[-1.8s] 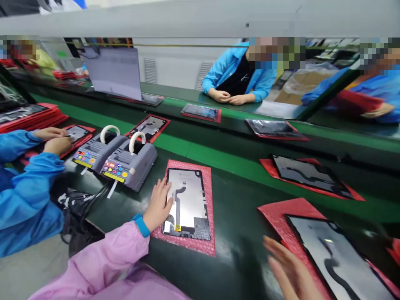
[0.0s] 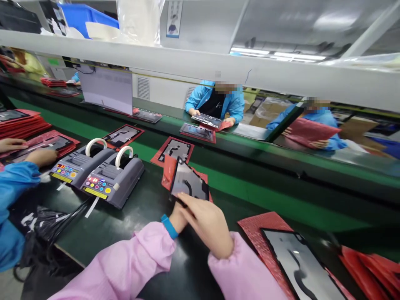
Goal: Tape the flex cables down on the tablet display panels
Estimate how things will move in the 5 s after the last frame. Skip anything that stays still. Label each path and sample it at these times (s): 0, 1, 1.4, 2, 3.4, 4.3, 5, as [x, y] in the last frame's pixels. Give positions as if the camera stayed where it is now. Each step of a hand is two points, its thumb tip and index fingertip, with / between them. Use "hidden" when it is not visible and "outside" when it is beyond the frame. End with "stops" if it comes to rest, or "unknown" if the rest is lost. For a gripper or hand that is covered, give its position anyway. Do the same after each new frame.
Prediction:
tablet display panel: [189, 185] [231, 234] [214, 235] [179, 228] [182, 235] stops
red bubble wrap bag: [181, 179] [176, 242] [174, 235] [181, 240] stops
white tape strip: [92, 207] [92, 207] [92, 207] [92, 206] [156, 222] [169, 220] [170, 223]
white tape strip: hidden hidden hidden hidden [147, 222] [134, 237] [180, 201]
right hand: [187, 206]/[182, 193] [251, 239]/[248, 232] [235, 237]/[233, 227] [193, 226]/[197, 220] [202, 235]/[204, 231] [171, 223]/[173, 226] [176, 207]/[178, 197]

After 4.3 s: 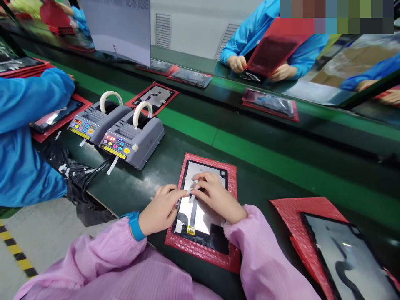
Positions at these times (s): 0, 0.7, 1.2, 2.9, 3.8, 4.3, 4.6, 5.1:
tablet display panel: [347, 260] [347, 260] [347, 260] outside [219, 214] [209, 200] [206, 203] [206, 203]
red bubble wrap bag: [325, 246] [325, 246] [325, 246] [357, 281] [206, 202] [205, 211] stops
white tape strip: [153, 198] [203, 170] [210, 179] hidden hidden hidden hidden hidden
left hand: [170, 206]/[189, 196] [172, 208]/[194, 202] [179, 189]/[193, 189] outside/[315, 237] [194, 189]/[197, 188] [181, 180]/[178, 176] [155, 186]/[156, 181] [104, 171]/[106, 185]
right hand: [192, 190]/[194, 194] [198, 176]/[202, 166] [211, 183]/[211, 188] unknown

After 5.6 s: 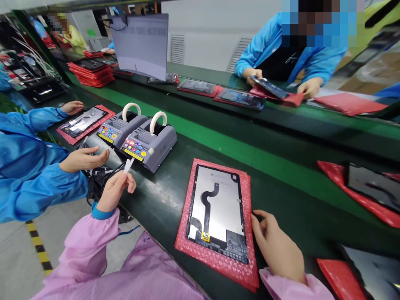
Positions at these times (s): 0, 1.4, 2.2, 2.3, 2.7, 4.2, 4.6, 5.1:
tablet display panel: [375, 185] [375, 185] [375, 185] [375, 185] [375, 185] [375, 185] [375, 185] [263, 135]
red bubble wrap bag: [359, 190] [359, 190] [359, 190] [359, 190] [359, 190] [359, 190] [359, 190] [252, 134]
white tape strip: [127, 167] [78, 141] [216, 201] [211, 201] [206, 198] [208, 207] hidden hidden
white tape strip: hidden [113, 147] hidden hidden hidden [216, 186] stops
left hand: [126, 174]/[131, 181] [118, 150]/[106, 139] [208, 245]/[226, 242] [209, 244]/[225, 241] [212, 246]/[227, 241] [212, 208]/[217, 195] [211, 209]/[219, 195] [221, 203]/[228, 195]
right hand: [253, 217]/[256, 215] [259, 216]/[261, 211] [219, 196]/[221, 203] [211, 197]/[214, 203] [204, 193]/[206, 198] [220, 183]/[220, 191] [238, 181]/[247, 178] [276, 154]/[274, 152]

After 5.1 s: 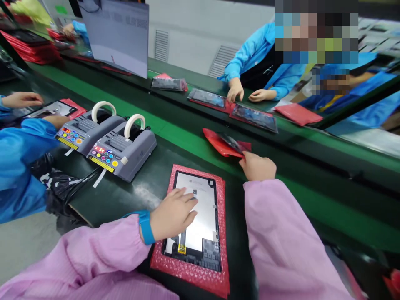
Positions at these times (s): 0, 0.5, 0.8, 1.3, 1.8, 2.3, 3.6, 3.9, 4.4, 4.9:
tablet display panel: [234, 144] [217, 227] [222, 262] [232, 220] [241, 219] [270, 232] [205, 199] stops
red bubble wrap bag: [225, 144] [182, 213] [170, 225] [191, 184] [199, 219] [192, 232] [203, 205] stops
white tape strip: hidden hidden hidden hidden hidden [100, 177] [13, 168] [74, 181] [156, 198] [197, 165]
white tape strip: hidden hidden hidden hidden hidden hidden hidden hidden [163, 192] [191, 156]
right hand: [245, 159]/[243, 157] [220, 237]/[220, 212] [245, 249]/[255, 219] [246, 200]/[234, 198] [261, 210]/[254, 208] [294, 230]/[285, 226] unknown

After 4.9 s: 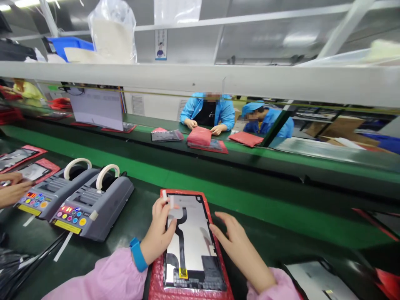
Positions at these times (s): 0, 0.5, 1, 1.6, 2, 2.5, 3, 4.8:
white tape strip: [172, 202] [185, 211] [176, 224] [175, 226] [175, 227] [176, 228] [178, 229] hidden
left hand: [171, 219]/[177, 210] [165, 217]/[169, 199] [179, 253]/[184, 245] [174, 250]/[183, 244] stops
right hand: [212, 222]/[212, 213] [184, 201]/[186, 208] [174, 220]/[176, 226] [171, 222]/[175, 225] [172, 222]/[175, 225] [171, 221]/[175, 224] [177, 219]/[180, 220] [166, 224]/[167, 223]

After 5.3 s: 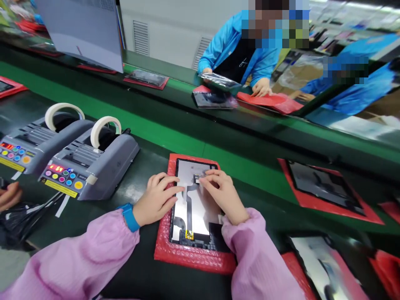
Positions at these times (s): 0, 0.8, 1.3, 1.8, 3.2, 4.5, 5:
tablet display panel: [197, 204] [197, 204] [197, 204] [198, 196] [174, 115] stops
red bubble wrap bag: [196, 212] [196, 212] [196, 212] [197, 206] [172, 120] stops
tablet display panel: [325, 186] [325, 186] [325, 186] [325, 186] [290, 158] [253, 225] [187, 227]
red bubble wrap bag: [325, 191] [325, 191] [325, 191] [325, 191] [263, 155] [184, 217] [187, 221]
left hand: [174, 197]/[184, 190] [190, 214]/[195, 193] [187, 203]/[193, 188] [180, 189]/[183, 174] [199, 199]/[199, 190] [172, 180]/[165, 165] [136, 208]/[139, 195]
right hand: [203, 178]/[203, 183] [194, 178]/[197, 182] [212, 179]/[219, 176] [212, 191]/[205, 188] [262, 170]/[262, 165] [235, 211]/[227, 208] [206, 219]/[207, 211]

